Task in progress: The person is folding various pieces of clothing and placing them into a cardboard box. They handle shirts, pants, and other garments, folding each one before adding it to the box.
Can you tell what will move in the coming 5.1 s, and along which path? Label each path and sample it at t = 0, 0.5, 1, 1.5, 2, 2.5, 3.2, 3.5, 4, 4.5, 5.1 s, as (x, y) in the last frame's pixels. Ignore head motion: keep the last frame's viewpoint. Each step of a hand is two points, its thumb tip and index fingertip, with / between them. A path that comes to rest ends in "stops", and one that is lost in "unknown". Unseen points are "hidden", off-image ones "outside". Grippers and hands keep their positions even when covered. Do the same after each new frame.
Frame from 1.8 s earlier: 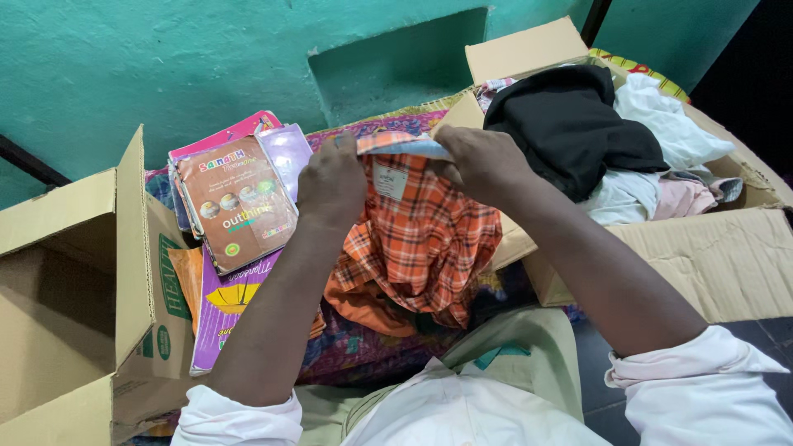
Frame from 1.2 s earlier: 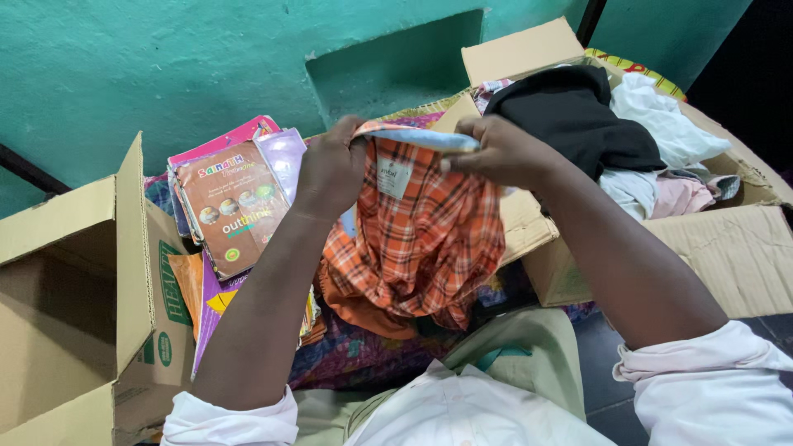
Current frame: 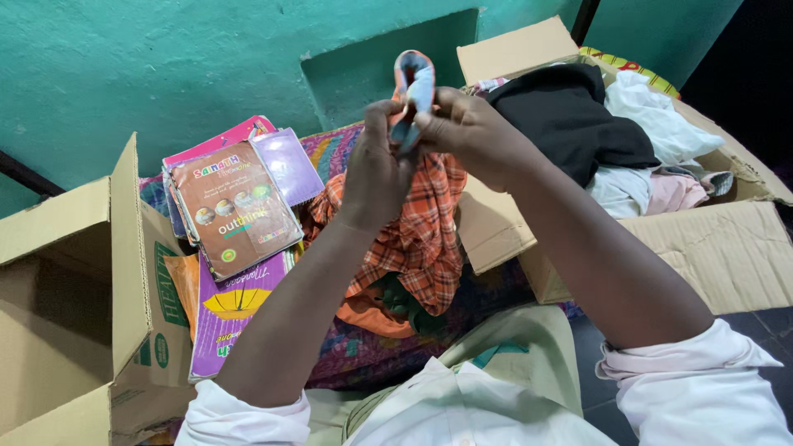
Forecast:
orange plaid shirt: (411, 211) (426, 193) (447, 153) (438, 205) (413, 225) (436, 182) (400, 175) (404, 176) (435, 180) (556, 86) (686, 137)
left hand: (416, 144)/(397, 105) (425, 143)/(363, 78) (414, 209)/(371, 146) (426, 227)/(425, 204) (413, 157)/(415, 156) (443, 214)/(379, 155) (373, 186)/(369, 164) (407, 200)/(390, 164) (424, 198)/(412, 176) (544, 152)/(536, 120) (625, 206)/(658, 149)
right hand: (421, 112)/(409, 104) (424, 138)/(421, 110) (489, 36)/(496, 19) (467, 88)/(476, 105) (471, 157)/(414, 164) (456, 132)/(457, 122) (460, 181)/(500, 149) (419, 212)/(429, 173) (463, 193)/(443, 186) (580, 138)/(682, 58) (698, 186)/(740, 158)

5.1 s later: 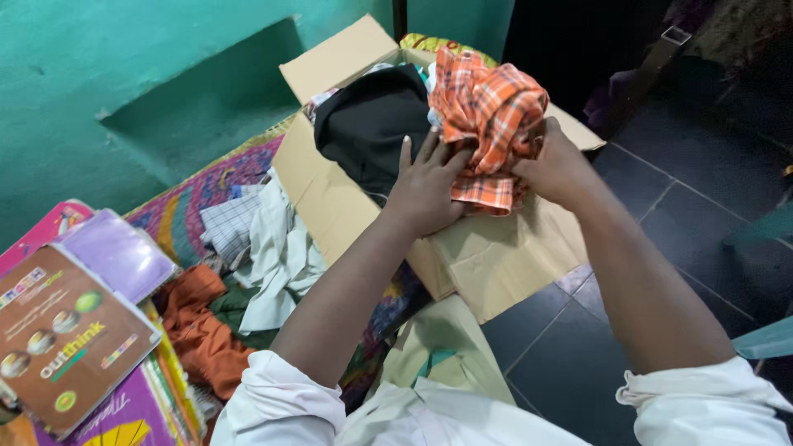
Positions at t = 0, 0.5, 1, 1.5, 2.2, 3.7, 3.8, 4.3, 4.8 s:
orange plaid shirt: (489, 124) (490, 161) (485, 163) (491, 162) (497, 131) (487, 148) (487, 154) (487, 144) (476, 164)
left hand: (464, 199)/(471, 141) (468, 190)/(464, 152) (410, 167)/(370, 139) (407, 170)/(366, 152) (400, 172)/(362, 150) (397, 202)/(376, 183) (408, 216)/(375, 185) (403, 207)/(370, 181) (286, 326)/(268, 302)
right hand: (514, 162)/(536, 129) (494, 141)/(499, 129) (486, 152)/(481, 140) (452, 168)/(458, 133) (418, 199)/(410, 172) (479, 176)/(490, 145) (480, 198)/(497, 150) (476, 184)/(490, 150) (347, 389)/(331, 358)

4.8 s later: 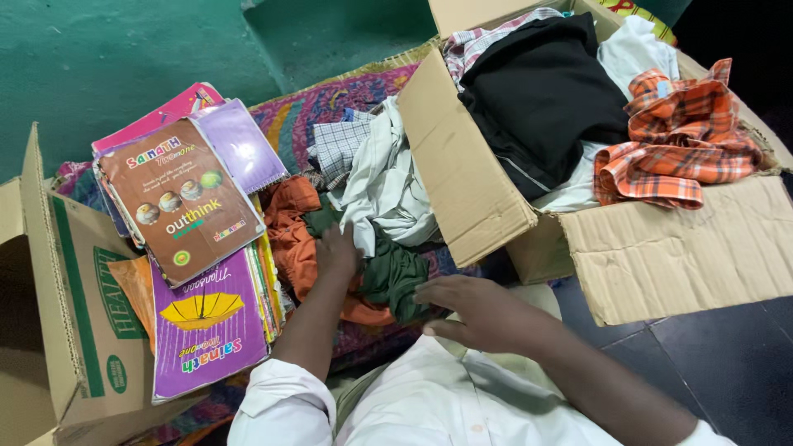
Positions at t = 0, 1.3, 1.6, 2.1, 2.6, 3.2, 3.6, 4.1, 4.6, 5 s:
white shirt: (387, 183) (371, 181) (361, 185) (320, 181) (342, 207) (379, 232) (370, 231) (395, 209) (407, 161) (459, 203)
left hand: (359, 251)/(348, 224) (365, 253)/(338, 216) (353, 230)/(339, 204) (260, 145)/(271, 131) (249, 154)/(258, 149) (428, 261)/(400, 183) (346, 173)/(345, 149) (416, 207)/(367, 132) (414, 168)/(393, 136) (409, 242)/(353, 154)
right hand: (426, 331)/(414, 297) (393, 237)/(392, 223) (355, 263)/(343, 246) (367, 224)/(396, 171) (396, 180)/(406, 164) (387, 140)/(386, 142) (393, 187)/(393, 146) (417, 167)/(405, 157) (376, 245)/(383, 201) (416, 172)/(400, 163)

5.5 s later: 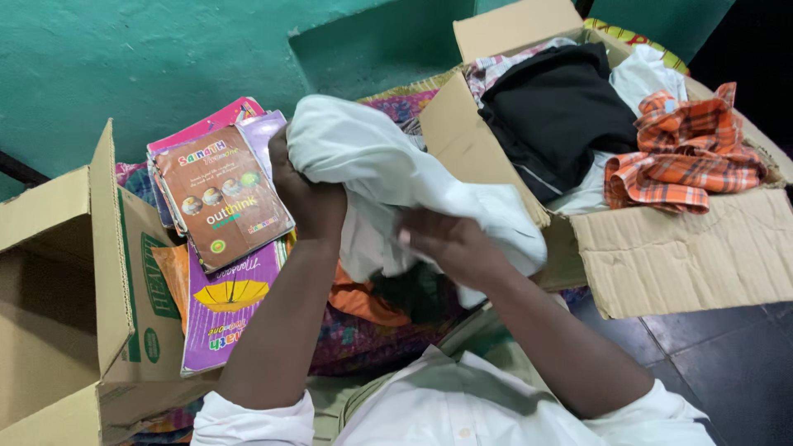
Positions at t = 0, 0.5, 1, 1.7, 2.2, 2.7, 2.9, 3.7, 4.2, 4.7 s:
white shirt: (396, 186) (390, 171) (476, 165) (418, 151) (549, 131) (664, 78) (634, 92) (637, 95) (610, 113) (608, 100)
left hand: (330, 144)/(308, 127) (375, 136)/(349, 105) (456, 237)/(402, 146) (389, 160)/(381, 135) (522, 140)/(553, 120) (613, 163)/(607, 101) (640, 153)/(636, 91) (631, 161)/(602, 110) (576, 146)/(543, 106) (555, 147)/(530, 108)
right hand: (402, 232)/(398, 217) (409, 229)/(443, 155) (474, 161)/(456, 148) (448, 228)/(464, 183) (562, 188)/(616, 93) (681, 108)/(701, 53) (655, 126)/(661, 104) (646, 119)/(669, 61) (620, 125)/(638, 104) (628, 102)/(649, 73)

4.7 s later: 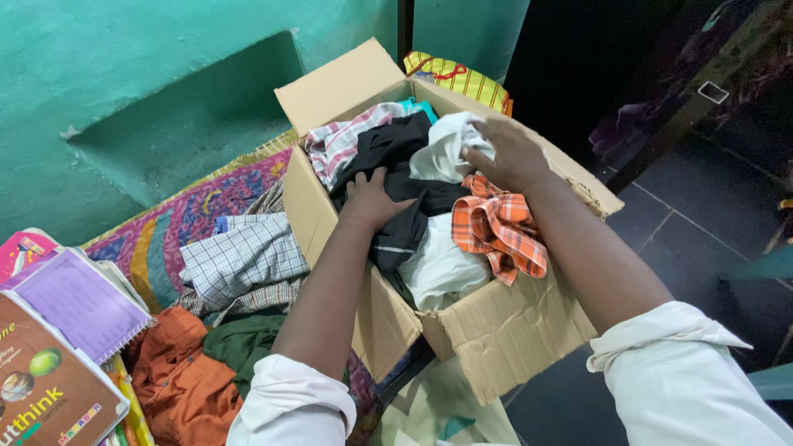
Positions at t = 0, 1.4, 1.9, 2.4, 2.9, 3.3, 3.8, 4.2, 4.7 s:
white shirt: (452, 146) (491, 139) stops
dark green garment: (245, 347) (245, 347) (273, 377) (253, 345) (276, 339) (279, 323) (328, 258) (325, 104) (340, 130)
left hand: (416, 206)/(383, 168) (386, 305)/(353, 260) (278, 401)/(271, 376) (215, 380)/(215, 360) (199, 388)/(154, 345) (251, 361)/(244, 335) (319, 290)/(316, 261) (311, 161)/(281, 124) (371, 184)/(348, 148)
right hand: (466, 155)/(476, 123) (414, 184)/(414, 151) outside/(281, 425) (253, 420)/(269, 331) (314, 312)/(301, 295) (307, 331)/(314, 294) (342, 288)/(362, 230) (339, 120)/(356, 72) (366, 168)/(364, 132)

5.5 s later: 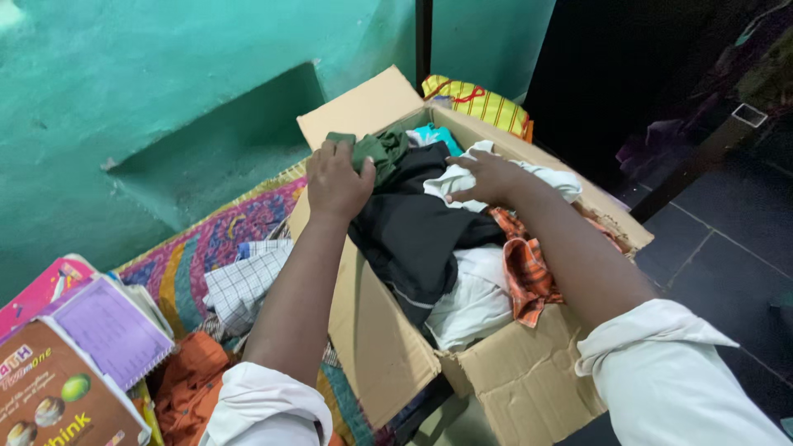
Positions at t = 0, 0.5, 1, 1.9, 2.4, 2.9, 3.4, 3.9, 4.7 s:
orange plaid shirt: (530, 266) (530, 266) (530, 266) (530, 266) (530, 266) (530, 266) (530, 273) (521, 281) (514, 298)
white shirt: (502, 180) (514, 174) (504, 180) (504, 175) (487, 174) (483, 173) (509, 184) stops
dark green garment: (375, 154) (363, 165) (368, 161) (360, 168) stops
left hand: (370, 163)/(346, 145) (400, 202)/(360, 174) (367, 150)/(325, 125) (435, 217)/(409, 187) (434, 216)/(409, 186) (471, 266)/(441, 217) (476, 271)/(443, 219) (479, 275)/(445, 220) (470, 302)/(433, 245)
right hand: (451, 202)/(449, 157) (454, 205)/(450, 158) (448, 206)/(448, 160) (448, 206)/(447, 157) (486, 221)/(489, 167) (493, 219)/(493, 170) (519, 288)/(521, 267) (520, 288)/(522, 272) (517, 303)/(521, 287)

